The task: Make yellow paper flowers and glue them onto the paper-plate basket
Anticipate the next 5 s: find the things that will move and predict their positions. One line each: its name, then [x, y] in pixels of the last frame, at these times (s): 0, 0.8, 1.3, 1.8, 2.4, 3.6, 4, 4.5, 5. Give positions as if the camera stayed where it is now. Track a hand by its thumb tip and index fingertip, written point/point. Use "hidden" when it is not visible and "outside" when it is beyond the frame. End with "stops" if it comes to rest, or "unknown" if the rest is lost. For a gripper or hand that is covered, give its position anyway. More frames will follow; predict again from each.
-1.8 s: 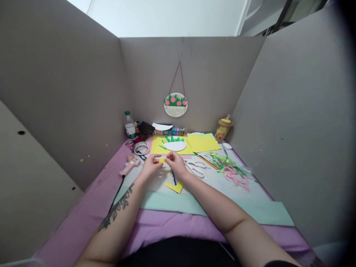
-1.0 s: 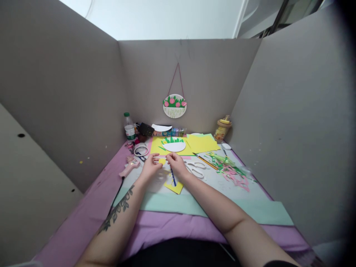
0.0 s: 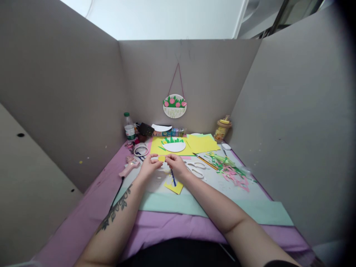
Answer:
left hand: [163, 162]/[158, 156] [164, 160]/[162, 157] [162, 160]/[159, 158] [162, 162]/[159, 157] [162, 159]/[161, 161] [165, 160]/[163, 161] [162, 159]/[162, 160] [162, 159]/[161, 157] [161, 162]/[161, 164]

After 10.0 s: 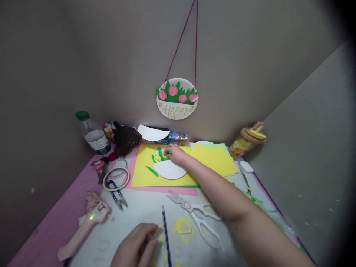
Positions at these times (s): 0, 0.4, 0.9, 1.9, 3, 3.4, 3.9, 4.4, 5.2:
small yellow paper flower piece: [167, 155] [166, 155] [166, 154] [147, 191] [153, 196] [153, 214] [154, 213] [143, 200] [150, 176]
white-handled scissors: [192, 209] [192, 209] [192, 209] [192, 209] [192, 209] [192, 209] [192, 209] [192, 209] [199, 211]
left hand: [154, 242]/[158, 233] [154, 243]/[158, 233] [153, 242]/[158, 232] [144, 223]/[146, 215] [156, 202]/[154, 194] [142, 218]/[152, 217] [147, 218]/[156, 217] [146, 198]/[144, 203] [155, 177]/[151, 179]
right hand: [168, 156]/[165, 156] [168, 156]/[165, 156] [177, 147]/[171, 148] [157, 191]/[150, 194] [162, 197]/[160, 201] [166, 217]/[159, 219] [165, 218]/[157, 220] [200, 202]/[205, 209] [208, 227]/[213, 228]

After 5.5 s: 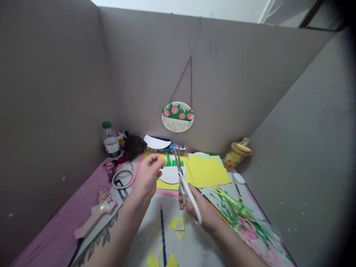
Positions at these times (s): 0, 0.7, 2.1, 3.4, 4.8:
white-handled scissors: [183, 182] [168, 183] [168, 182] [168, 180] [174, 181]
left hand: [167, 159]/[163, 159] [166, 159]/[161, 159] [168, 162]/[164, 164] [168, 162]/[164, 163] [170, 165]/[166, 166]
right hand: [180, 205]/[182, 195] [169, 212]/[174, 199] [168, 209]/[171, 200] [169, 208]/[174, 201] [178, 213]/[183, 201]

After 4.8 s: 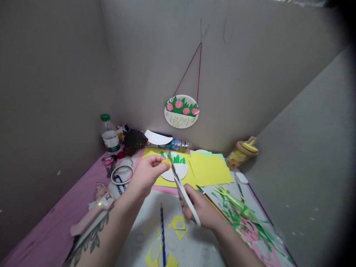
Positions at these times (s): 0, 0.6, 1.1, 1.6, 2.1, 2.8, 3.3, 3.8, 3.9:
small yellow paper flower piece: [166, 164] [166, 167] [165, 168] [162, 166] [162, 158] stops
left hand: [172, 163]/[168, 164] [172, 163]/[167, 168] [171, 166]/[167, 169] [169, 164]/[165, 166] [168, 159]/[160, 155] [167, 159]/[162, 159] stops
right hand: [179, 215]/[185, 202] [183, 213]/[189, 202] [187, 214]/[193, 202] [189, 210]/[192, 198] [179, 213]/[181, 200] [180, 201]/[185, 190] [181, 199]/[185, 190] stops

